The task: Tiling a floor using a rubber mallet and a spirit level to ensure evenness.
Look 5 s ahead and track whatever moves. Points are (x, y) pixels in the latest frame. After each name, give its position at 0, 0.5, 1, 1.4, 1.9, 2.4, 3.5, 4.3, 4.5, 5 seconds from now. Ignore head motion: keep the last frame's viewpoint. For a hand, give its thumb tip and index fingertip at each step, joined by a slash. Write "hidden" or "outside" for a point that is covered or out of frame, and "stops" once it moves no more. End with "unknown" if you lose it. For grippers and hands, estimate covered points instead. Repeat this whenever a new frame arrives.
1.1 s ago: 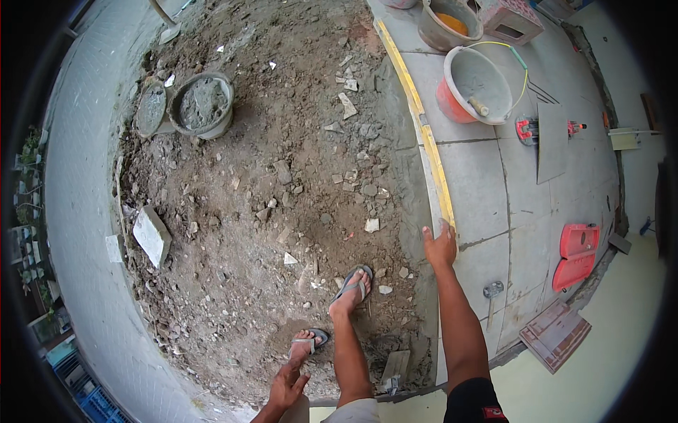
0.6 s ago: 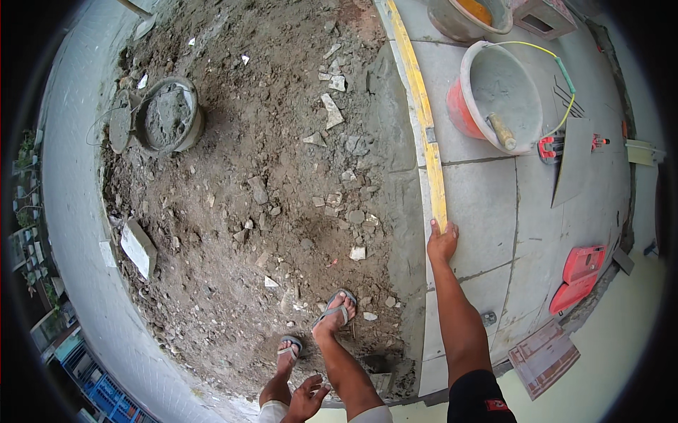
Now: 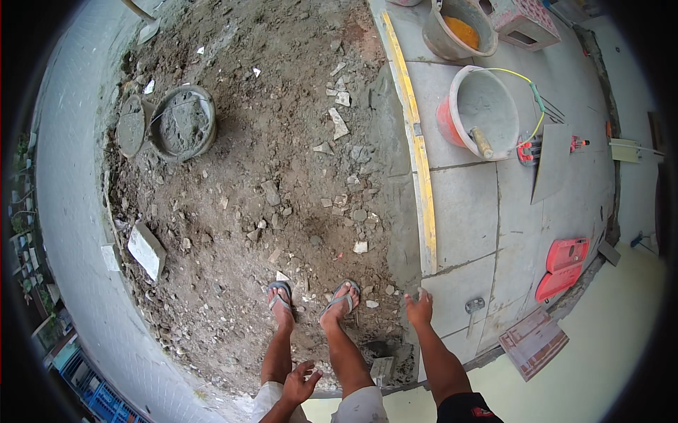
rubber mallet: (474, 311) (474, 311) (474, 311) (474, 311) (474, 311) (474, 311) (469, 297) (442, 166) (441, 160) (445, 171)
left hand: (321, 373)/(311, 364) (270, 387)/(258, 368) (357, 368)/(352, 354) (333, 344)/(323, 329) (324, 338)/(318, 326) (327, 346)/(320, 332) (371, 298)/(362, 276) (411, 198)/(411, 170) stops
right hand: (405, 296)/(420, 288) (349, 384)/(352, 386) (353, 382)/(355, 384) (356, 365)/(361, 368) (362, 362)/(365, 364) (439, 345)/(447, 343) (462, 313)/(462, 317) (443, 186)/(444, 190) (442, 184)/(446, 188) (447, 194)/(448, 203)

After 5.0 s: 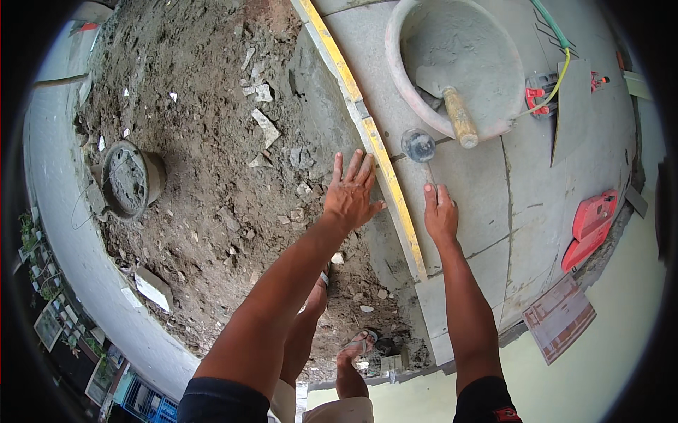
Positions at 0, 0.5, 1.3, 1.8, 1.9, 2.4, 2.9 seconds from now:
rubber mallet: (421, 153) (413, 301) (210, 196) (91, 106) (66, 84) outside hidden
left hand: (385, 202)/(374, 162) (299, 304)/(288, 271) (153, 205)/(159, 209) (120, 252)/(129, 260) (122, 254)/(121, 240) (66, 162)/(81, 174) (69, 54)/(66, 77)
right hand: (427, 186)/(433, 192) (407, 324)/(408, 333) (354, 318)/(380, 328) (115, 164)/(149, 169) (82, 135)/(114, 130) outside outside

